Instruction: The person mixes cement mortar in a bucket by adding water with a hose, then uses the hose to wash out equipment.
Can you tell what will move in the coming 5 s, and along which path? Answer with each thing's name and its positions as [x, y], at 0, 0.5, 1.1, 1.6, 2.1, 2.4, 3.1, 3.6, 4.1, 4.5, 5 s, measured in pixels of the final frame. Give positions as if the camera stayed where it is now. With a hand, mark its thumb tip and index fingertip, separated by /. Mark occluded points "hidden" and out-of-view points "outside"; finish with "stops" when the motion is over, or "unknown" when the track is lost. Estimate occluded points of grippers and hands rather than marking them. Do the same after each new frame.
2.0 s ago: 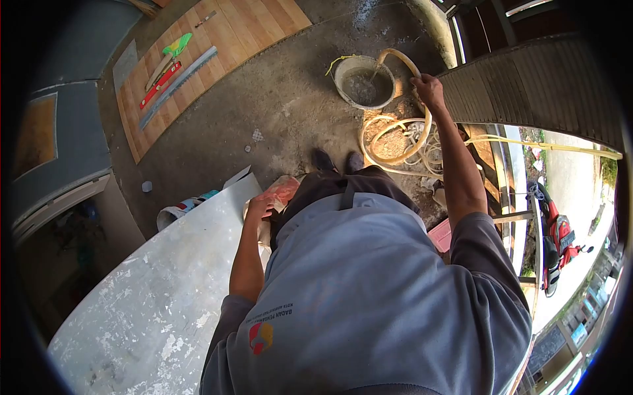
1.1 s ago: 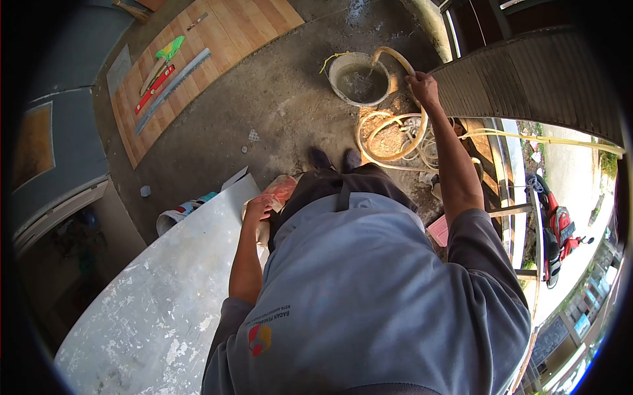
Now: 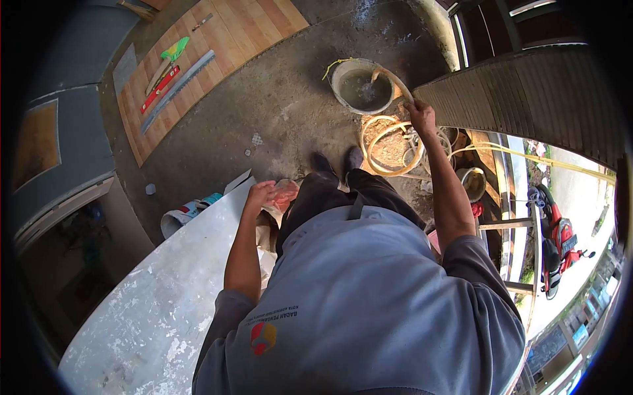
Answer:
yellowish water hose: [416, 143] [411, 129] [414, 127] [418, 134] stops

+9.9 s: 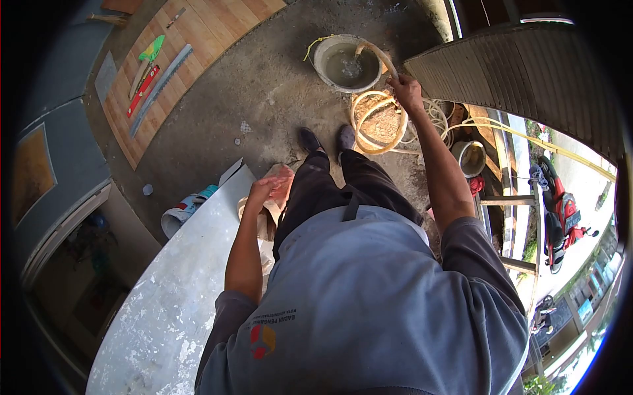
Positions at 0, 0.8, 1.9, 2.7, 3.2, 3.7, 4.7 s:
left hand: [275, 182]/[277, 179] [277, 183]/[280, 181] [277, 183]/[280, 180] [276, 184]/[281, 179] [279, 183]/[282, 179] [280, 182]/[283, 180] [354, 101]/[354, 106]

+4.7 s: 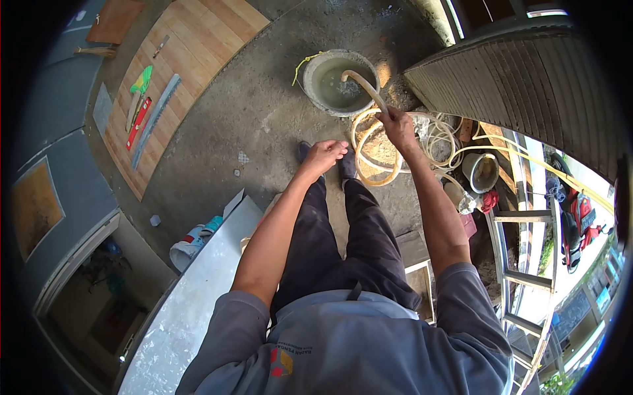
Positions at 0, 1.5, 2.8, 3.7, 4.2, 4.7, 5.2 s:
yellowish water hose: [398, 150] [388, 139] [390, 136] [386, 134] [387, 135] [390, 136] [418, 138]
left hand: [343, 143]/[346, 146] [378, 108]/[378, 104] [375, 104]/[375, 100] [372, 102]/[371, 98] [372, 105]/[372, 101] [376, 107]/[376, 103] [369, 111]/[368, 111]
right hand: [380, 115]/[384, 113] [446, 173]/[446, 175] [467, 209]/[473, 211] [468, 203]/[478, 198] [468, 198]/[474, 203] [473, 195]/[475, 203] [418, 145]/[422, 142]

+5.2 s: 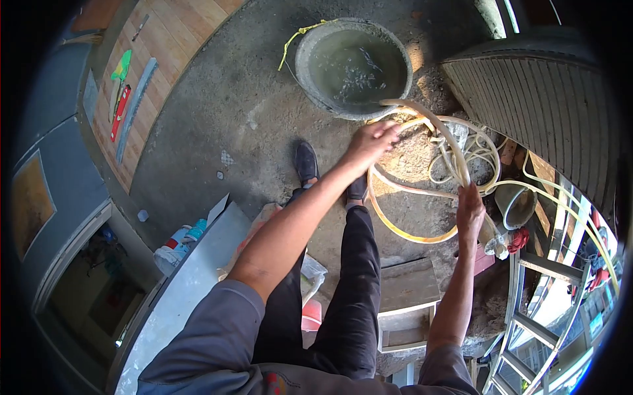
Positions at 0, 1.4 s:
yellowish water hose: [462, 173] [344, 161]
left hand: [397, 129]/[395, 125] [227, 206]/[225, 194]
right hand: [463, 189]/[469, 183] [351, 34]/[342, 46]

